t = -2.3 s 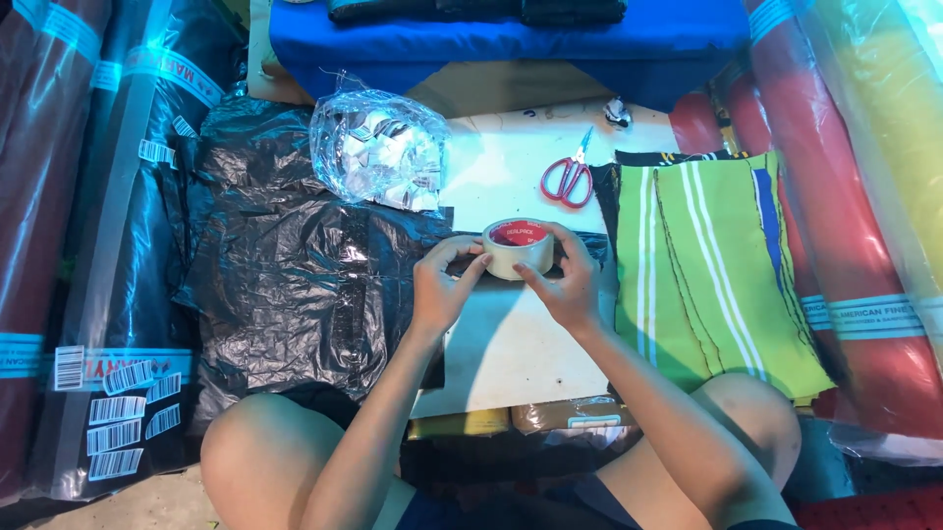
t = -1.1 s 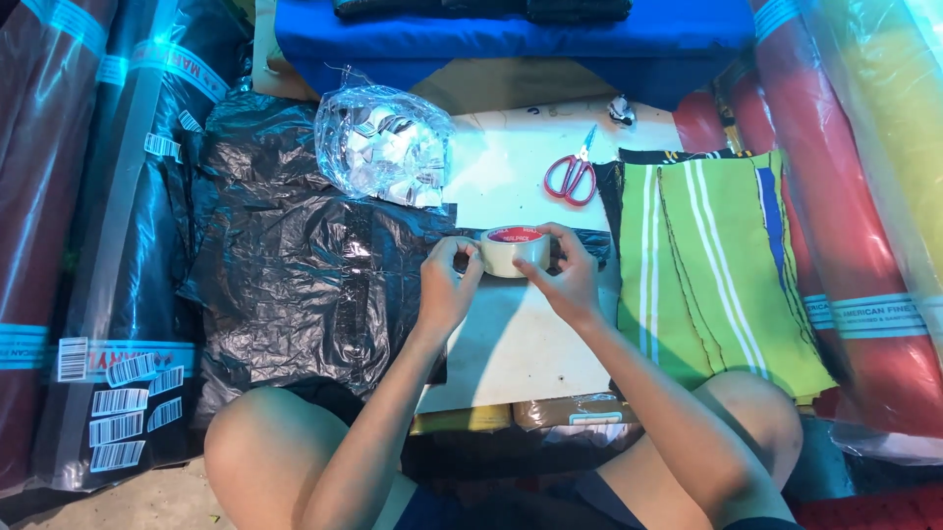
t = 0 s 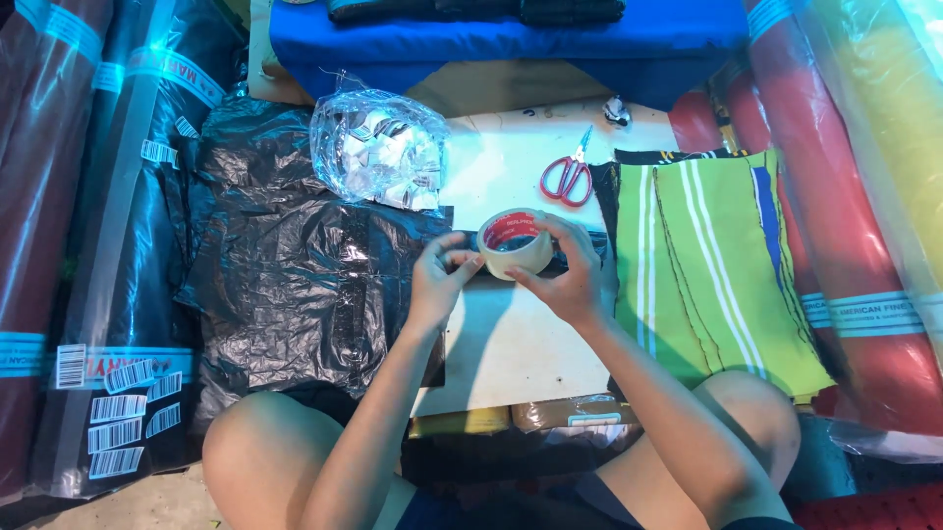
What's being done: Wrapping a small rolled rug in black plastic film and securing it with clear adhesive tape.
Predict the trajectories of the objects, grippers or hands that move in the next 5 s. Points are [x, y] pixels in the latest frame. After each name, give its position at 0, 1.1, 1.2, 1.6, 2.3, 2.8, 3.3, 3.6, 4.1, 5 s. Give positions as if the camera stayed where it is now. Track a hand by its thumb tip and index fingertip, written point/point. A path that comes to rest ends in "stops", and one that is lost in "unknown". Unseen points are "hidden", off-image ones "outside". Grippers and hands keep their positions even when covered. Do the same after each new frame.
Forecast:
roll of clear adhesive tape: [514, 244] [520, 247] [520, 247] [516, 242] [494, 227] [486, 217] [471, 214] [472, 216] [475, 218] [481, 225]
red-handled scissors: [570, 172] [570, 172] [570, 172] [570, 172] [569, 174] [514, 190] [507, 201] [508, 195] [546, 217] [530, 290]
left hand: [481, 260]/[464, 240] [482, 262]/[491, 256] [482, 261]/[490, 254] [477, 252]/[481, 244] [469, 244]/[471, 236] [460, 236]/[463, 229] [452, 231]/[449, 226] [452, 235]/[451, 228] [453, 235]/[452, 229] [455, 244]/[460, 237]
right hand: [504, 269]/[533, 217] [550, 224]/[539, 220] [547, 222]/[539, 219] [542, 217]/[538, 221] [564, 186]/[581, 192] [570, 208]/[568, 197] [513, 216]/[514, 215] [518, 205]/[525, 207] [546, 213]/[555, 221] [544, 273]/[541, 304]

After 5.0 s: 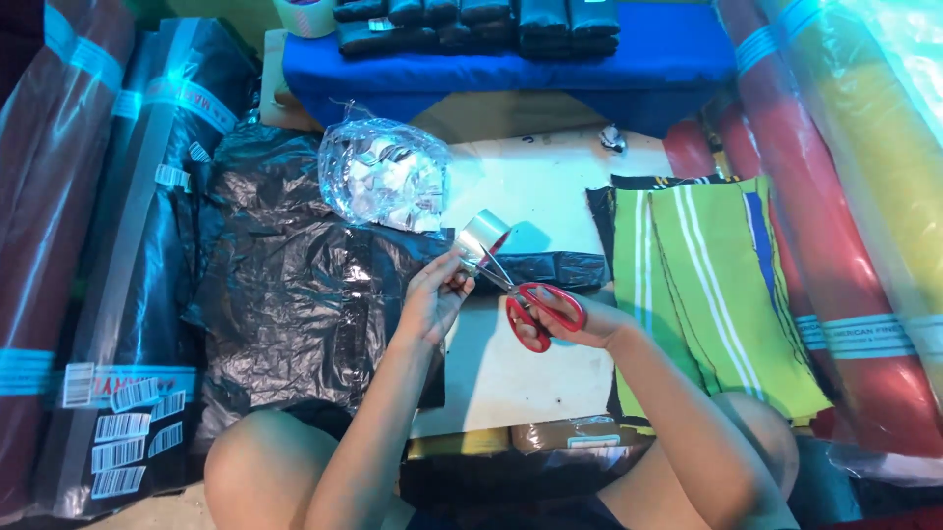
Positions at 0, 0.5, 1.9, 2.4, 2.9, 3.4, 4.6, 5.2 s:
roll of clear adhesive tape: [482, 238] [490, 247] [493, 245] [493, 245] [495, 241] [471, 219] stops
red-handled scissors: [529, 302] [523, 298] [520, 299] [518, 300] [530, 287] [580, 220] [545, 206] [545, 206]
left hand: [457, 256]/[461, 250] [464, 261]/[466, 253] [467, 260]/[467, 254] [466, 260]/[468, 254] [469, 262]/[472, 254] [474, 268]/[479, 260] [497, 268]/[504, 274] [513, 289]/[517, 299]
right hand: [543, 285]/[540, 315] [529, 278]/[520, 300] [521, 283]/[509, 300] [520, 285]/[508, 301] [524, 269]/[515, 284] [582, 220]/[577, 223] [514, 273]/[495, 302] [525, 277]/[522, 300]

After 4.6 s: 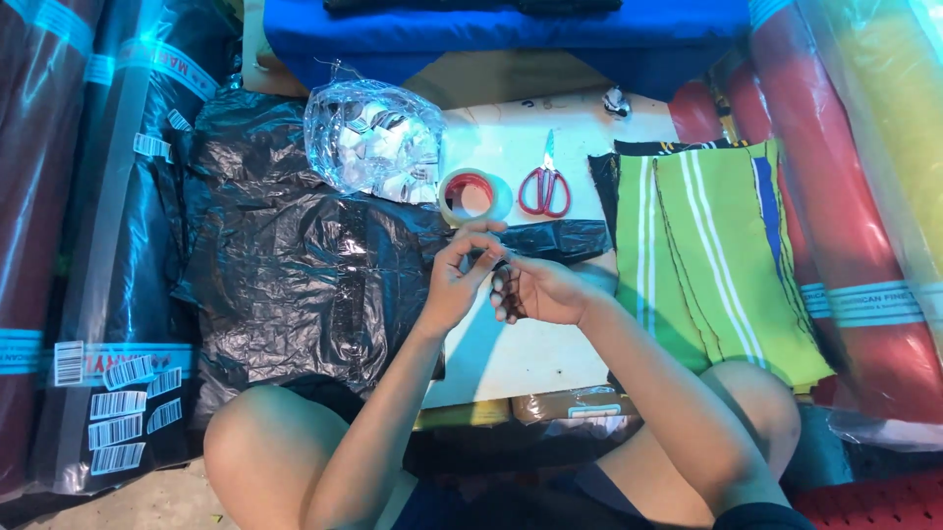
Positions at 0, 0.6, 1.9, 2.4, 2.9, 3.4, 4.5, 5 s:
left hand: [496, 247]/[504, 253] [514, 269]/[518, 279] [487, 282]/[489, 252] stops
right hand: [514, 252]/[495, 282] [526, 256]/[523, 280] [549, 242]/[551, 245] [550, 243]/[550, 250] [548, 230]/[573, 248] [563, 232]/[560, 246] [532, 249]/[558, 252] [539, 255]/[559, 254]

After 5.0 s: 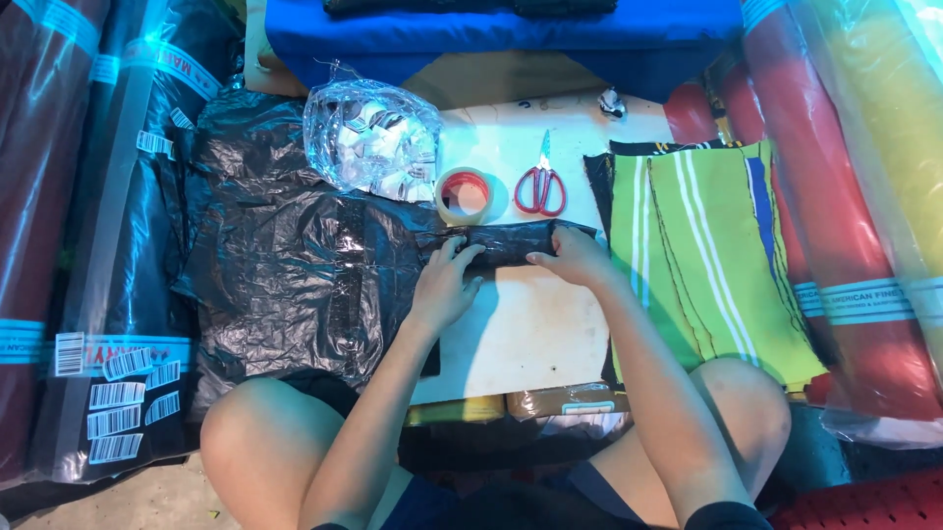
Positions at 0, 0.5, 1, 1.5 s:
left hand: [476, 281]/[481, 250] [474, 281]/[480, 249] [475, 279]/[480, 248] [485, 278]/[477, 270]
right hand: [534, 255]/[554, 254] [539, 234]/[552, 249] [543, 239]/[555, 256] [545, 241]/[566, 272]

